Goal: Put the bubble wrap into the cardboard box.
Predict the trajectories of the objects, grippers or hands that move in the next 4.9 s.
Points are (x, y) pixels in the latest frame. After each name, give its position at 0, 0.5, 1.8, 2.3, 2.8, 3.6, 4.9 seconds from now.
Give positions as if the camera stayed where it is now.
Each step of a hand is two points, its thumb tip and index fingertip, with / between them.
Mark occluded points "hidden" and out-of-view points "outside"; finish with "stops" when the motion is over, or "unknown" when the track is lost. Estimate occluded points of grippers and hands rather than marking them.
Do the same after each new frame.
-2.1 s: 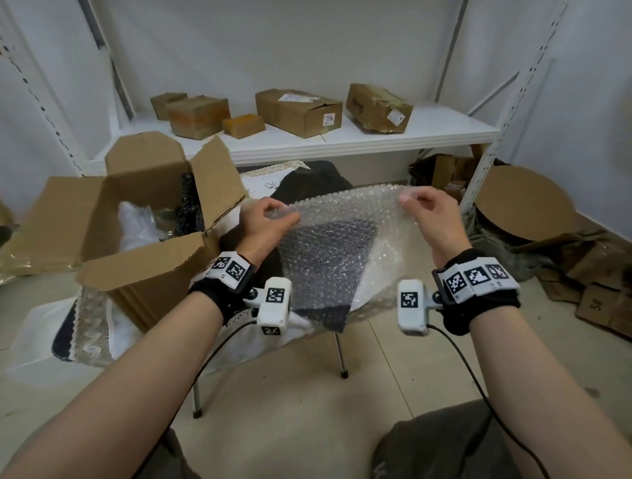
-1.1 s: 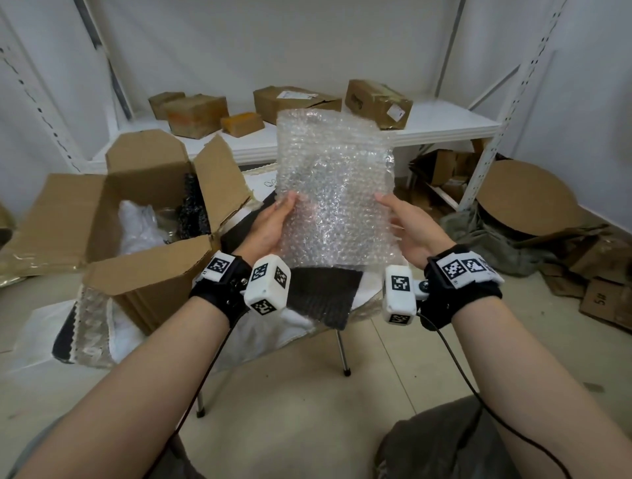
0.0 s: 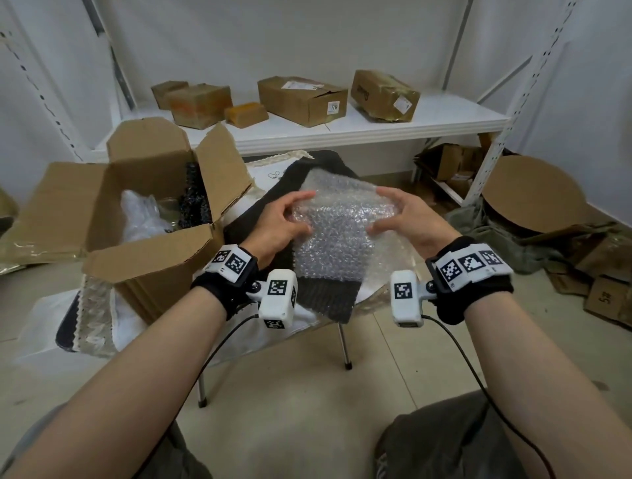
clear bubble wrap sheet: (341, 225) (345, 218) (401, 172) (196, 79) (140, 109) (147, 159) hidden
left hand: (311, 231)/(315, 193) (301, 190)/(302, 195) (351, 173)/(357, 156) (125, 104)/(147, 96) (83, 95)/(92, 116) (126, 182)/(118, 158) unknown
right hand: (369, 231)/(374, 193) (377, 194)/(381, 198) (438, 183)/(436, 170) (271, 99)/(266, 84) (192, 75)/(192, 94) (157, 146)/(182, 148) unknown

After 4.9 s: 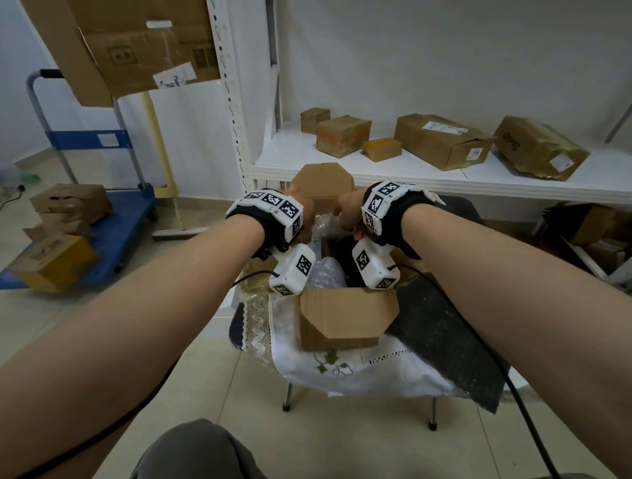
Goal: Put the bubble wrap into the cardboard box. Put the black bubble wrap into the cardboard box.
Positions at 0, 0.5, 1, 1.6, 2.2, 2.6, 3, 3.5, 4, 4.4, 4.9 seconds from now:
black bubble wrap sheet: (446, 331) (446, 331) (446, 331) (446, 331) (446, 331) (446, 331) (446, 331) (446, 331) (446, 331) (446, 331) (475, 278)

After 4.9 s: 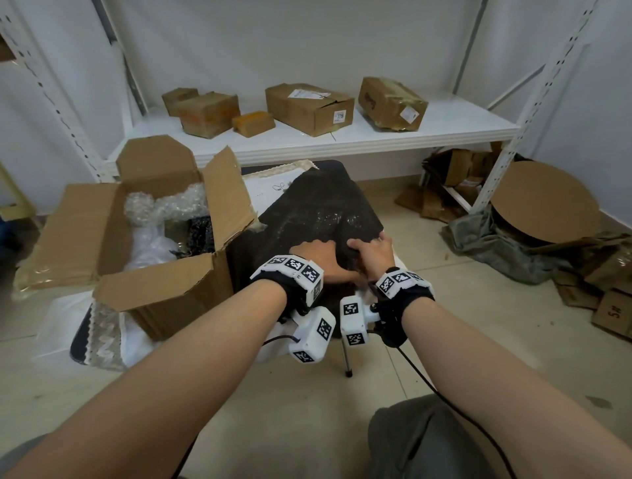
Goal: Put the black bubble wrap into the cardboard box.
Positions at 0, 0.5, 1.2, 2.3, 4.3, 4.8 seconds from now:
black bubble wrap sheet: (311, 229) (331, 215) (364, 257) (392, 250) hidden hidden
left hand: (361, 276)/(332, 256) (370, 239)/(373, 226) (321, 232)/(290, 217) (336, 230)/(334, 241) unknown
right hand: (348, 242)/(371, 232) (384, 199)/(353, 211) (409, 249)/(413, 243) (434, 211)/(432, 219) unknown

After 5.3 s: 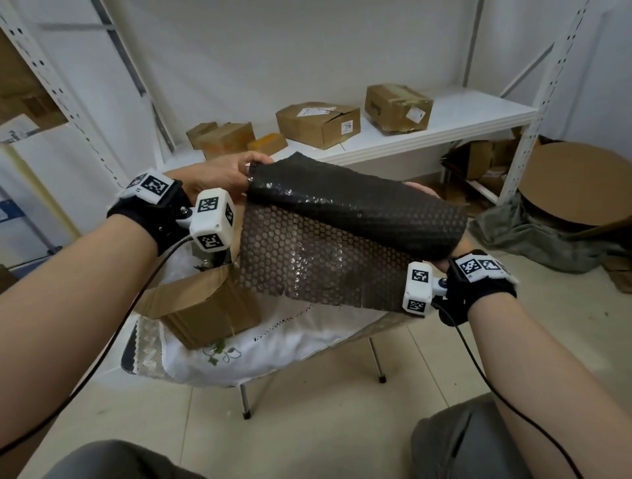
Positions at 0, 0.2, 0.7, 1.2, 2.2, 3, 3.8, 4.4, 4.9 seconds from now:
black bubble wrap sheet: (341, 232) (341, 220) (337, 220) (337, 214) (339, 210) (341, 207) (338, 197) (327, 205) (349, 202)
left hand: (265, 197)/(277, 170) (269, 190)/(278, 148) (269, 172)/(270, 162) (274, 161)/(269, 153) (282, 169)/(280, 184) (283, 184)/(282, 184) (252, 171)/(259, 174) (273, 156)/(280, 133) (328, 131)/(334, 109)
right hand: (424, 216)/(413, 201) (413, 192)/(405, 191) (415, 203)/(426, 200) (398, 210)/(388, 208) (403, 208)/(399, 206) (399, 208)/(390, 208) (414, 206)/(407, 204) (413, 210)/(389, 222) (365, 218)/(361, 205)

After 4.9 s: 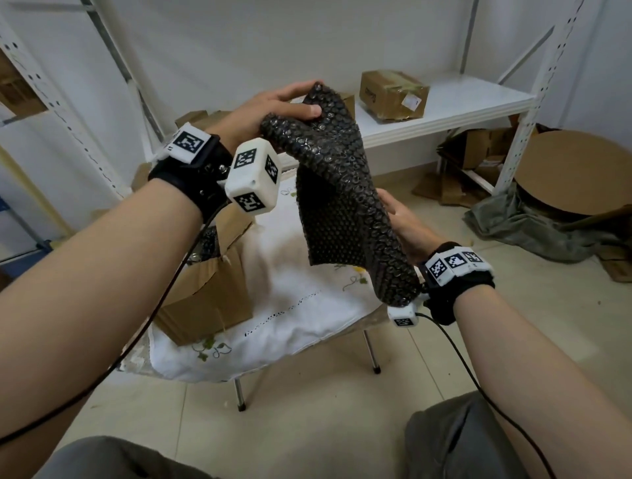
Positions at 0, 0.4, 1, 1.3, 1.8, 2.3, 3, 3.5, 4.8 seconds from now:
black bubble wrap sheet: (341, 193) (341, 189) (351, 192) (353, 192) (352, 198) (343, 209) (361, 166) (186, 114) (183, 241)
left hand: (317, 117)/(324, 94) (290, 86)/(315, 110) (342, 167)/(342, 170) (345, 170)/(343, 169) (347, 212)/(347, 181) (347, 193)/(333, 185) (357, 134)/(345, 125) (157, 96)/(137, 64) (158, 243)/(174, 220)
right hand: (357, 209)/(353, 195) (367, 205)/(355, 201) (369, 194)/(357, 190) (354, 205)/(348, 196) (370, 206)/(364, 187) (355, 210)/(365, 196) (381, 166)/(385, 163) (200, 96)/(213, 90) (196, 233)/(191, 208)

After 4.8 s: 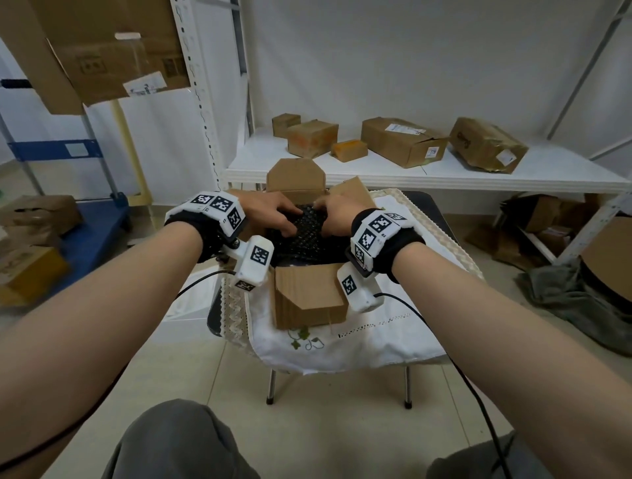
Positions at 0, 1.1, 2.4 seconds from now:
left hand: (290, 232)/(299, 214) (290, 248)/(291, 233) (286, 266)/(299, 231)
right hand: (323, 232)/(317, 208) (321, 263)/(312, 240) (319, 261)/(310, 226)

